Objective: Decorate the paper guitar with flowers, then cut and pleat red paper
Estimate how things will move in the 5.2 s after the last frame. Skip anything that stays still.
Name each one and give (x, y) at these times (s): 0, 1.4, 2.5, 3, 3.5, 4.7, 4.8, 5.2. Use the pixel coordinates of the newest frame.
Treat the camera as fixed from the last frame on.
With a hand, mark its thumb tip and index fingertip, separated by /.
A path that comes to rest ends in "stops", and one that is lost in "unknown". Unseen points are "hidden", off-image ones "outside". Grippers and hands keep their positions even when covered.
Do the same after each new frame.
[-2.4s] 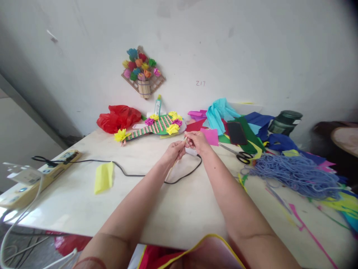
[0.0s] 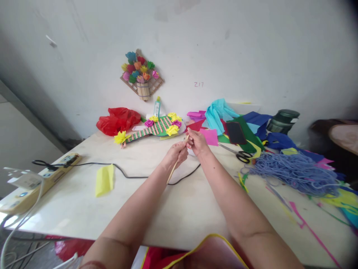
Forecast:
right hand: (189, 127)/(188, 134) (189, 130)/(185, 133) (188, 134)/(187, 135) (186, 135)/(185, 136) (188, 135)/(185, 138) (187, 135)/(185, 139) (187, 136)/(185, 139) (192, 132)/(189, 134)

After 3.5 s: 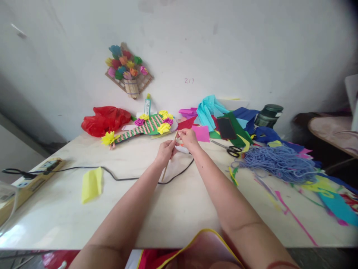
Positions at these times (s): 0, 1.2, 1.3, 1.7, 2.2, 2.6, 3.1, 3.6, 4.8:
right hand: (179, 133)/(176, 136) (177, 133)/(176, 137) (178, 134)/(176, 137) (182, 130)/(180, 132) (176, 133)/(175, 134) (172, 134)/(170, 132) (174, 131)/(174, 131) (172, 132)/(171, 127) (178, 126)/(176, 129)

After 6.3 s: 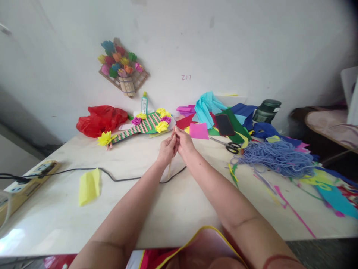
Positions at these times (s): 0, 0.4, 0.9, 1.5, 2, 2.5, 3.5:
thin wooden stick: (172, 152) (172, 152) (170, 152) (172, 149) (192, 127) (200, 128) (214, 138)
left hand: (177, 135)/(176, 146) (177, 136)/(177, 145) (174, 135)/(178, 139) (177, 135)/(179, 141) (172, 139)/(172, 140) (163, 134)/(165, 136) (173, 145)/(171, 136)
right hand: (174, 126)/(175, 128) (178, 124)/(176, 128) (174, 129)/(174, 128) (177, 124)/(176, 128) (191, 125)/(189, 127) (194, 125)/(192, 129) (215, 143)/(215, 142)

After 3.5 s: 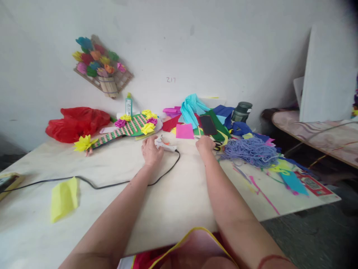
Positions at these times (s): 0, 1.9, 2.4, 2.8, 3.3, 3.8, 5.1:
white hot glue gun: (164, 144) (120, 155) (114, 153) stops
pink paper square: (185, 131) (185, 131) (185, 131) (186, 131) (193, 130) (191, 127) (196, 130)
left hand: (160, 146)/(157, 137) (147, 143)/(145, 138) (152, 157)/(149, 153) (153, 161)/(150, 157) (176, 144)/(172, 139) (175, 142)/(171, 138) (170, 140)/(165, 134)
right hand: (200, 143)/(200, 141) (147, 144)/(146, 144) (174, 142)/(176, 137) (172, 143)/(172, 137) (179, 139)/(186, 135) (180, 138)/(184, 133) (182, 134)/(180, 127)

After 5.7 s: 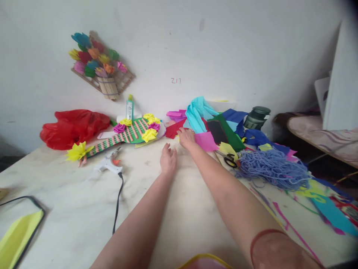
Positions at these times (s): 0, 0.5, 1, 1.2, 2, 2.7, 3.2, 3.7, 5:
red crepe paper: (174, 130) (173, 129) (178, 118) (189, 106) (168, 131) (173, 141) (170, 136) (184, 122) (190, 153)
left hand: (174, 150)/(170, 143) (174, 150)/(169, 144) (173, 148)/(170, 143) (172, 148)/(170, 144) (156, 141)/(167, 139) (168, 145)/(166, 141) (166, 136)/(165, 131) (164, 140)/(163, 135) (157, 153)/(156, 157)
right hand: (181, 135)/(177, 133) (177, 132)/(175, 135) (185, 121)/(183, 122) (190, 112)/(187, 111) (179, 131)/(173, 130) (192, 139)/(185, 131) (187, 133)/(185, 128) (211, 112)/(210, 101) (170, 158)/(166, 156)

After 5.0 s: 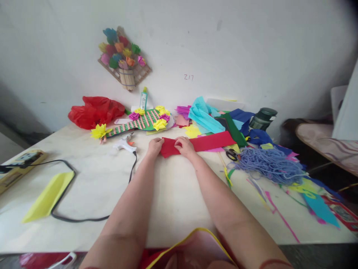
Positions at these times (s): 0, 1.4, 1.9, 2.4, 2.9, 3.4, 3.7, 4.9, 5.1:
red crepe paper: (195, 143) (194, 143) (196, 142) (186, 143) (184, 141) (177, 140) (176, 139) (181, 141) (181, 141)
left hand: (165, 140)/(164, 143) (169, 143)/(167, 144) (170, 139)/(166, 144) (168, 143)/(168, 143) (171, 137)/(167, 141) (173, 137)/(170, 134) (170, 138)/(169, 135) (166, 135)/(165, 136) (163, 133)/(164, 137)
right hand: (176, 146)/(173, 144) (182, 137)/(185, 143) (178, 142)/(178, 142) (185, 135)/(187, 141) (186, 132)/(183, 132) (180, 132)/(176, 131) (185, 130)/(182, 129) (193, 134)/(192, 136) (194, 134)/(192, 137)

